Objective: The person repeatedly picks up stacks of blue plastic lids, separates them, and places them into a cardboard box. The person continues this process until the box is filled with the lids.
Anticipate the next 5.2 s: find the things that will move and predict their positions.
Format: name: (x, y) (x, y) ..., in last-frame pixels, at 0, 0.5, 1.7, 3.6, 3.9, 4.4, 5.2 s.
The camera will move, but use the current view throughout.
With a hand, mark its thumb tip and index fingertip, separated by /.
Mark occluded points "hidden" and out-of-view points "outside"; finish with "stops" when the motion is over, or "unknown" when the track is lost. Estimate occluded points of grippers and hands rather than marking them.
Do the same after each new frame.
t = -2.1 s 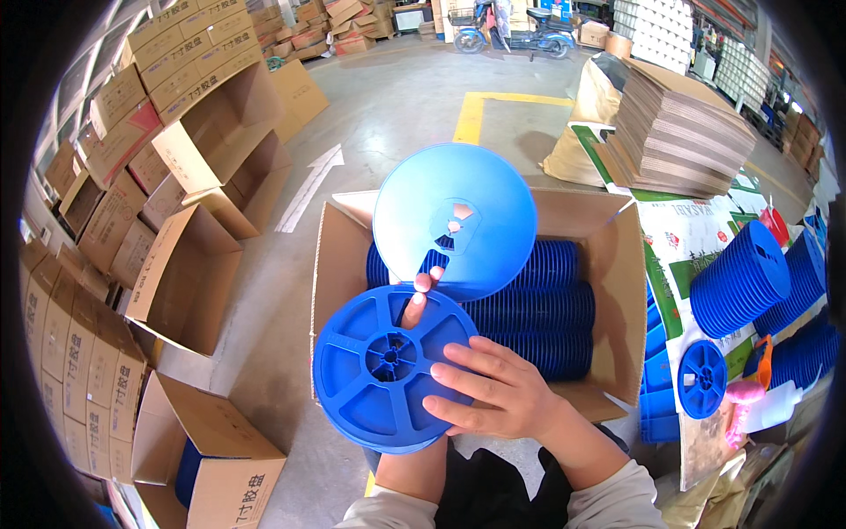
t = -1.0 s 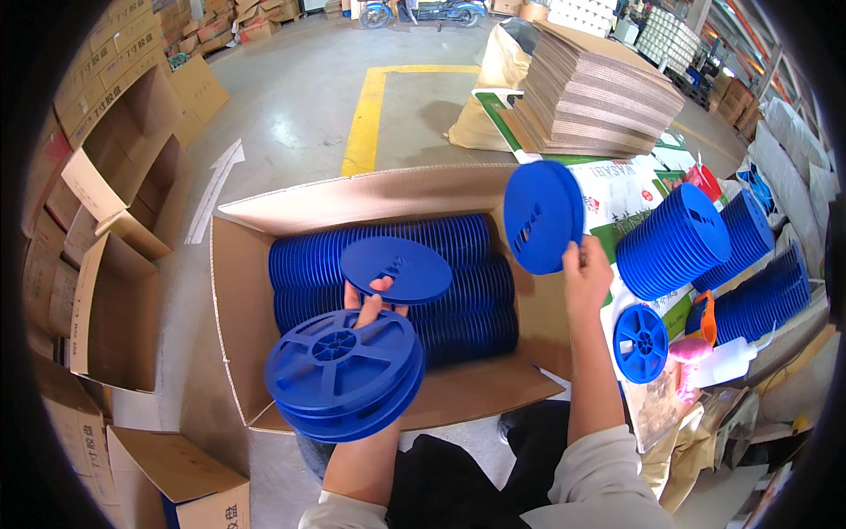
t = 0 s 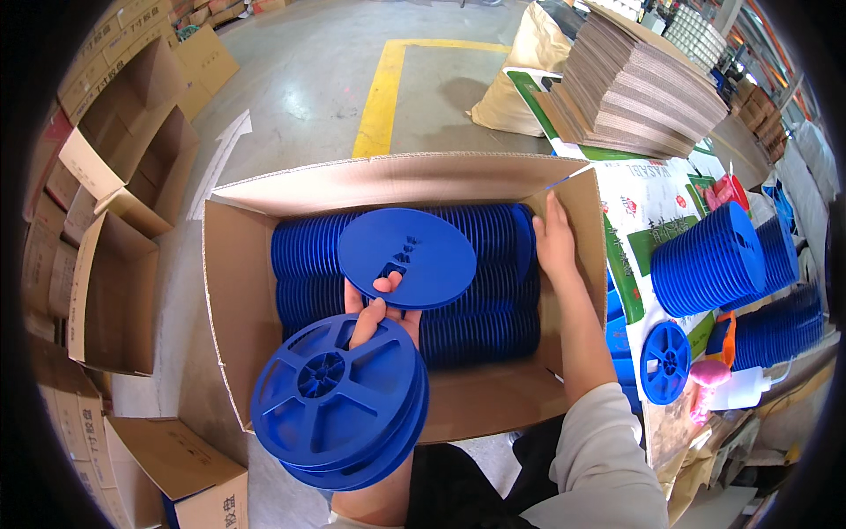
blue plastic reel: (406, 258) (442, 221) (456, 224) hidden hidden hidden hidden
blue plastic reel: (330, 384) (339, 386) (370, 365) hidden hidden hidden hidden
blue plastic reel: (346, 413) (353, 412) hidden (369, 381) (370, 380) (408, 374) (598, 401)
left hand: (378, 300)/(359, 259) (395, 301)/(382, 248) (427, 292)/(420, 261) (417, 309)/(425, 280) (418, 306)/(428, 279) (453, 314)/(440, 286) (515, 425)/(505, 368)
right hand: (535, 218)/(549, 195) (535, 198)/(506, 197) (545, 228)/(538, 219) (532, 233)/(553, 206) (500, 278)/(519, 253) (498, 254)/(513, 230) (645, 424)/(637, 410)

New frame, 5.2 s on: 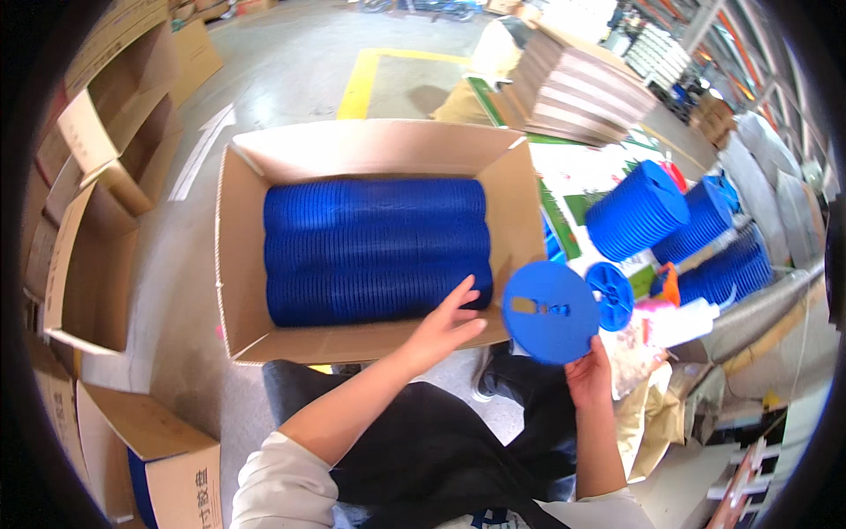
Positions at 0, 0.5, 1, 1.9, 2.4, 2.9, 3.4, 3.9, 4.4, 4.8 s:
blue plastic reel: (550, 312) (614, 293) stops
open cardboard box of blue reels: (378, 247) (378, 247) (395, 239) (394, 332) stops
left hand: (479, 321)/(467, 280) (234, 295)/(205, 269) (230, 307)/(225, 305) (239, 384)/(231, 375) (238, 357)/(220, 338) (241, 352)/(211, 329) (268, 327)/(251, 293) unknown
right hand: (597, 336)/(588, 327) (633, 337)/(636, 334) (525, 285)/(531, 282) (547, 381)/(556, 369) (554, 375)/(563, 364) (549, 337)/(556, 308) (514, 342)/(514, 334) (511, 340)/(511, 333) (502, 344)/(504, 335) (500, 342)/(496, 333)

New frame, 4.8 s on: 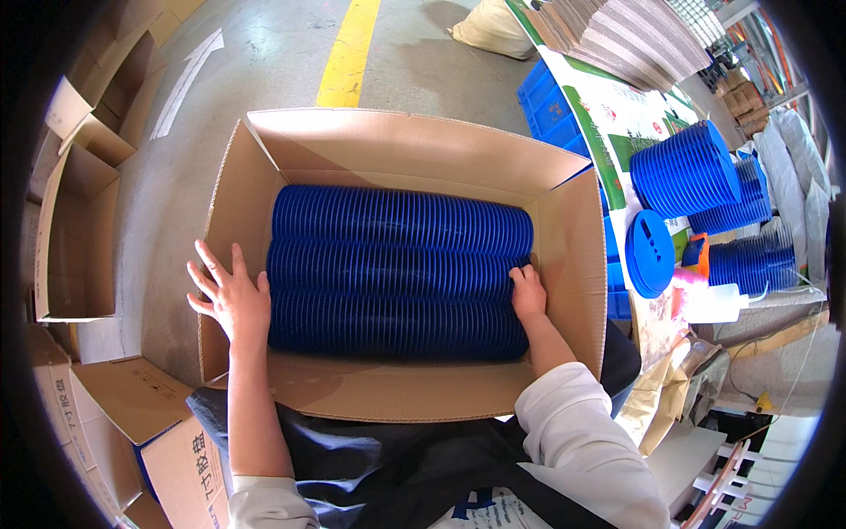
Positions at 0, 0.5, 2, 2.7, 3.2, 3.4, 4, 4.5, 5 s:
right hand: (517, 286)/(514, 275) (510, 284)/(506, 276) (489, 280)/(487, 272) (476, 277)/(475, 271) (469, 278)/(465, 270) (467, 278)/(462, 269) (460, 277)/(452, 267) (449, 274)/(446, 264) (442, 274)/(439, 262)

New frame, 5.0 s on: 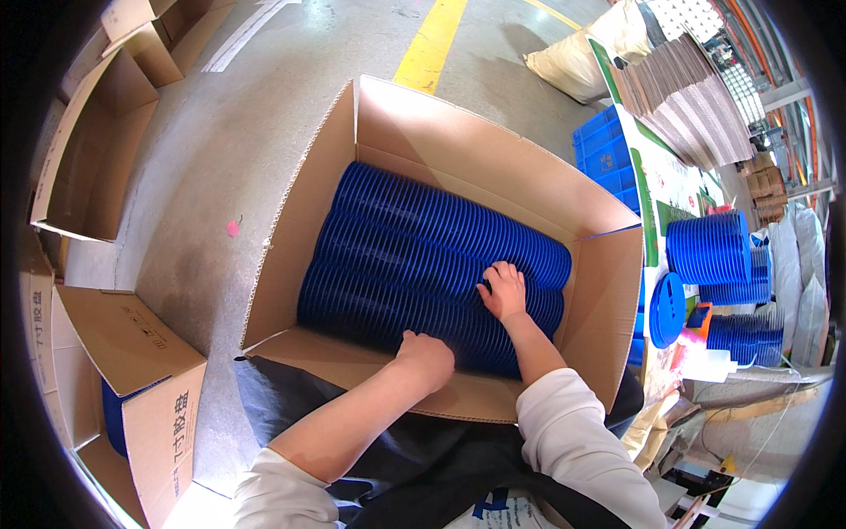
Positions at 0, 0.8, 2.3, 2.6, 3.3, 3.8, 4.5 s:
left hand: (447, 370)/(432, 365) (448, 367)/(437, 360) (451, 359)/(445, 352) stops
right hand: (484, 287)/(485, 276) (474, 282)/(473, 270) (454, 274)/(453, 263) (447, 271)/(448, 260) (437, 268)/(436, 257) (430, 263)/(430, 253) (417, 258)/(416, 249)

